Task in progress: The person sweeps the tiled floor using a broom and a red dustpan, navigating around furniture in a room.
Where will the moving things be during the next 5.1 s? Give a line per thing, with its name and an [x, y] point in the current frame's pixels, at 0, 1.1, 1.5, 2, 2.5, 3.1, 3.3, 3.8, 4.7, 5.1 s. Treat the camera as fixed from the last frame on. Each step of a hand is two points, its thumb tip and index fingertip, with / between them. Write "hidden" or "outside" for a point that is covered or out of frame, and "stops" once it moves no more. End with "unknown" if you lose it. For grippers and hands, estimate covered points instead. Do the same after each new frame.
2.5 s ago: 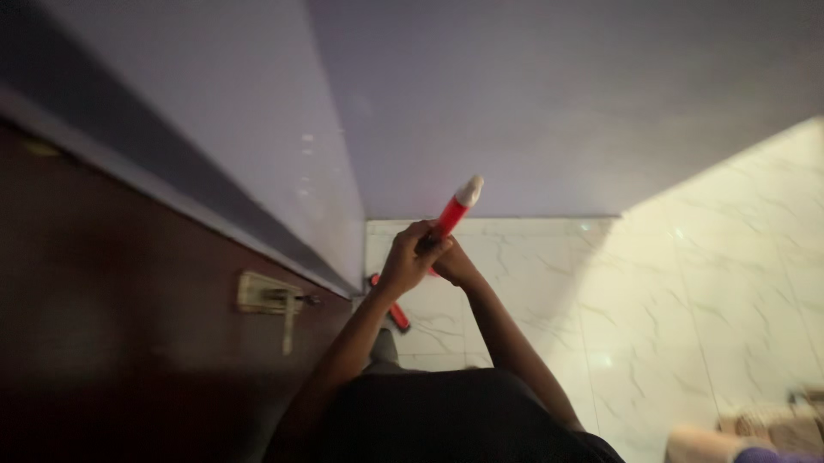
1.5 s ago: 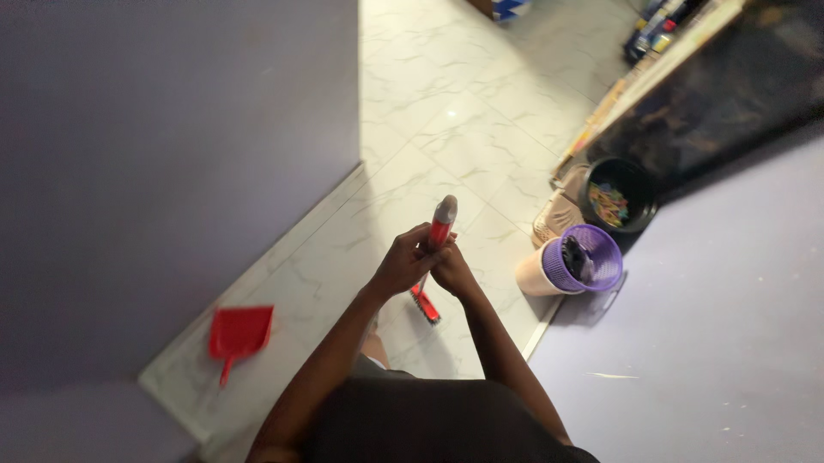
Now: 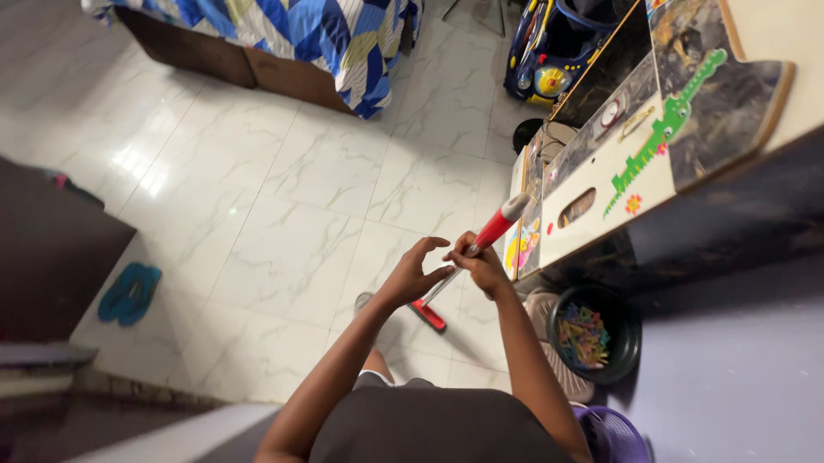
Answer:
red broom with long handle: [458, 269] outside outside outside outside outside outside outside outside outside
left hand: [453, 269]/[446, 243] [455, 20]/[454, 24] outside outside outside outside outside outside outside outside
right hand: [452, 255]/[459, 254] outside outside outside outside outside outside outside outside outside

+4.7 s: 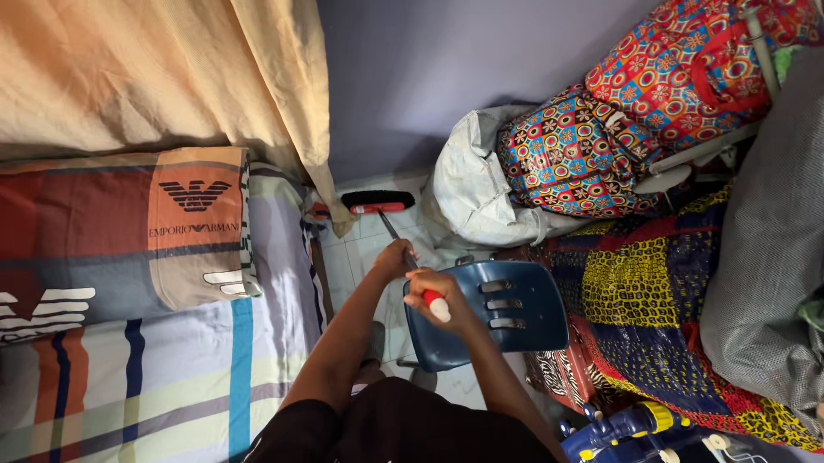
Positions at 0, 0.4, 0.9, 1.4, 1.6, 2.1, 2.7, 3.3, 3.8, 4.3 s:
red broom with long handle: [402, 250] [412, 246] [417, 299] [431, 373] [432, 397] [430, 447] outside outside outside outside
left hand: [420, 258]/[409, 254] [429, 252]/[418, 248] [422, 298]/[418, 284] [434, 355]/[427, 342] [431, 373]/[427, 362] [436, 406]/[427, 400] outside outside outside outside
right hand: [405, 299]/[421, 301] [418, 280]/[428, 288] [435, 326]/[448, 334] [470, 446]/[490, 433] outside/[494, 462] outside outside outside outside outside

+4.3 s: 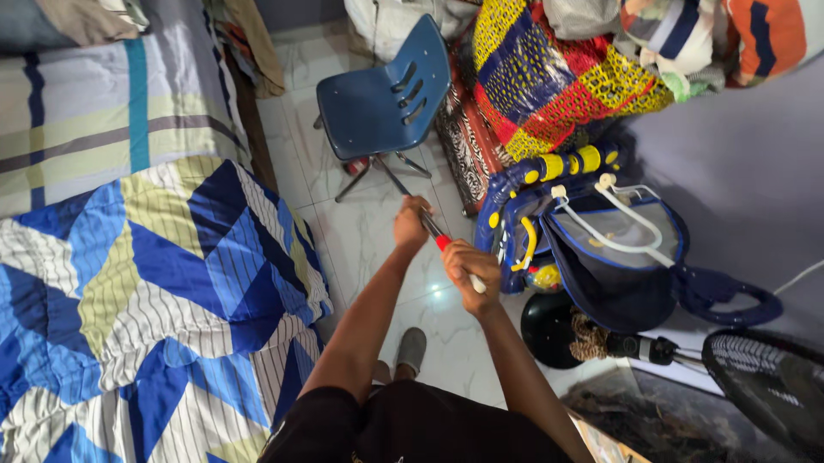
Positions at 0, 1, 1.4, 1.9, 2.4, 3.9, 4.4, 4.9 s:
red broom with long handle: [416, 210] [467, 283] [477, 270] [535, 378] [487, 384] outside outside outside
left hand: [428, 210]/[426, 208] [488, 290]/[483, 288] [495, 275]/[483, 273] [543, 361]/[534, 351] [495, 351]/[482, 345] outside [502, 455]/[492, 450] outside
right hand: [451, 268]/[457, 279] [508, 267]/[513, 298] [508, 309]/[503, 321] [601, 406]/[604, 442] [538, 462]/outside outside outside outside

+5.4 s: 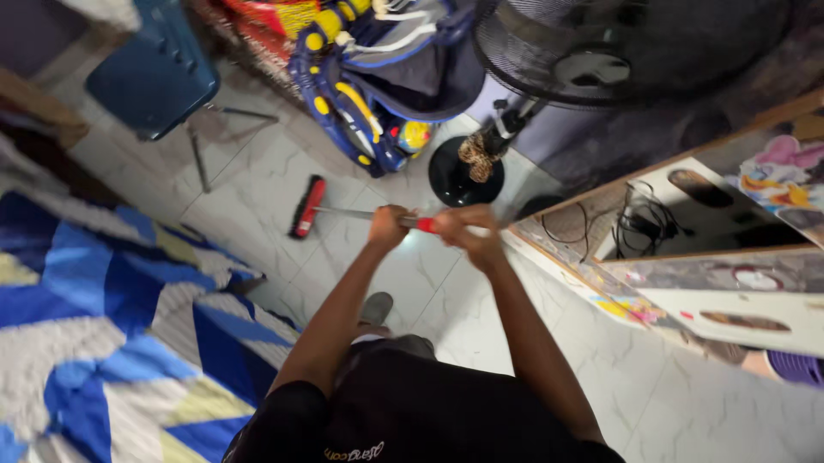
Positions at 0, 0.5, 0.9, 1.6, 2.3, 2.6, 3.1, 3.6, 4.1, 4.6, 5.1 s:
red broom with long handle: [390, 220] [455, 221] [521, 286] [479, 286] [577, 348] [528, 297] [579, 357] [594, 358] [612, 291] [566, 288] [443, 291]
left hand: [415, 220]/[409, 223] [477, 242]/[470, 243] [531, 306]/[523, 303] [494, 287]/[479, 288] [568, 351]/[553, 344] [527, 299]/[518, 296] [568, 355]/[564, 355] [584, 367]/[576, 364] [592, 324]/[575, 312] [537, 307]/[553, 317] [418, 311]/[426, 330]
right hand: [442, 224]/[442, 237] [495, 222]/[491, 248] [556, 265]/[549, 296] [529, 329]/[526, 351] [714, 388]/[687, 428] [592, 342]/[579, 353] [653, 390]/[633, 415] [658, 364]/[640, 394] [706, 272]/[683, 292] [606, 296]/[584, 294] [491, 284]/[463, 283]

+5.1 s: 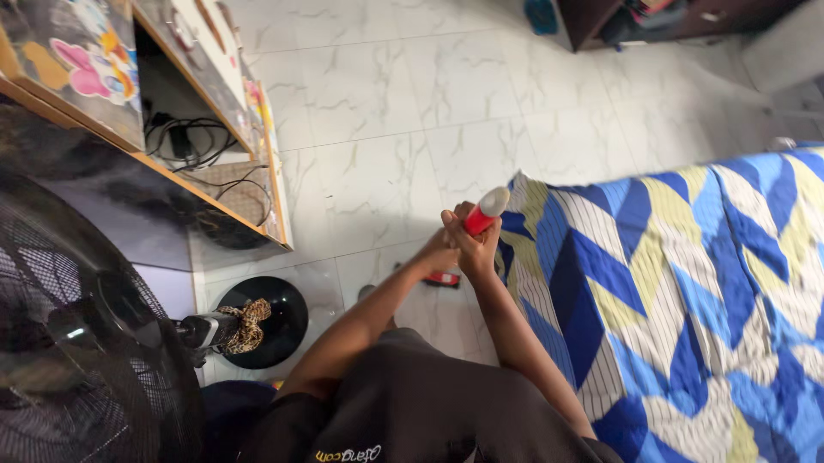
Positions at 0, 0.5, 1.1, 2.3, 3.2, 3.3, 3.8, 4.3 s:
red broom with long handle: [456, 242] [533, 377] [510, 342] [449, 174] [375, 195] [356, 184] [302, 172] [302, 91]
left hand: [470, 246]/[473, 229] [567, 384]/[594, 338] [579, 309]/[541, 325] [542, 174]/[520, 191] [443, 161]/[429, 176] [422, 164]/[393, 185] [291, 46]/[299, 88] [361, 68]/[339, 99]
right hand: [444, 215]/[461, 233] [511, 328]/[518, 334] [488, 315]/[490, 314] [454, 169]/[447, 160] [369, 195]/[366, 201] [358, 179]/[364, 190] [306, 178]/[304, 175] [305, 114]/[315, 117]

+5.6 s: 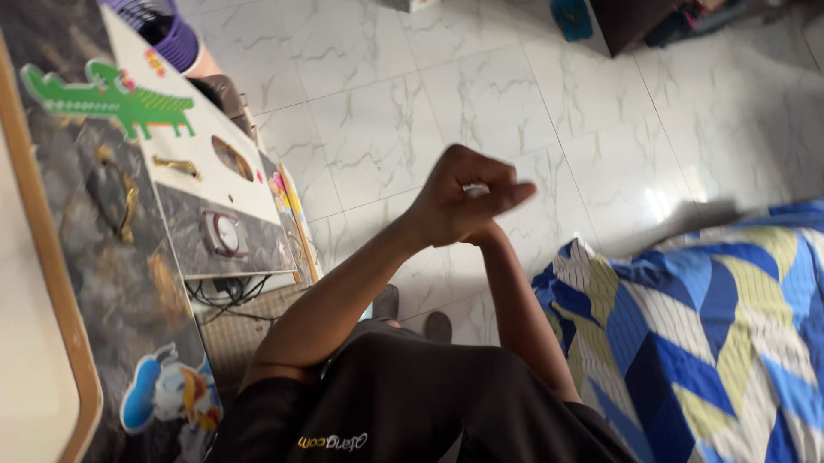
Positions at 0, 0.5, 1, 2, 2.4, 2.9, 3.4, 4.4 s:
red broom with long handle: [471, 206] [506, 243] [506, 197] [654, 147] [686, 180] [700, 75] [766, 109] outside
left hand: [525, 194]/[482, 215] [547, 236]/[518, 246] [606, 269]/[569, 252] [759, 192]/[721, 196] [796, 146]/[757, 164] [799, 109]/[746, 106] outside outside
right hand: [427, 202]/[426, 200] [474, 228]/[480, 225] [495, 198]/[500, 217] [647, 165]/[630, 175] [639, 180]/[636, 182] [715, 98]/[666, 115] [713, 125]/[702, 130] [819, 120]/[808, 123]

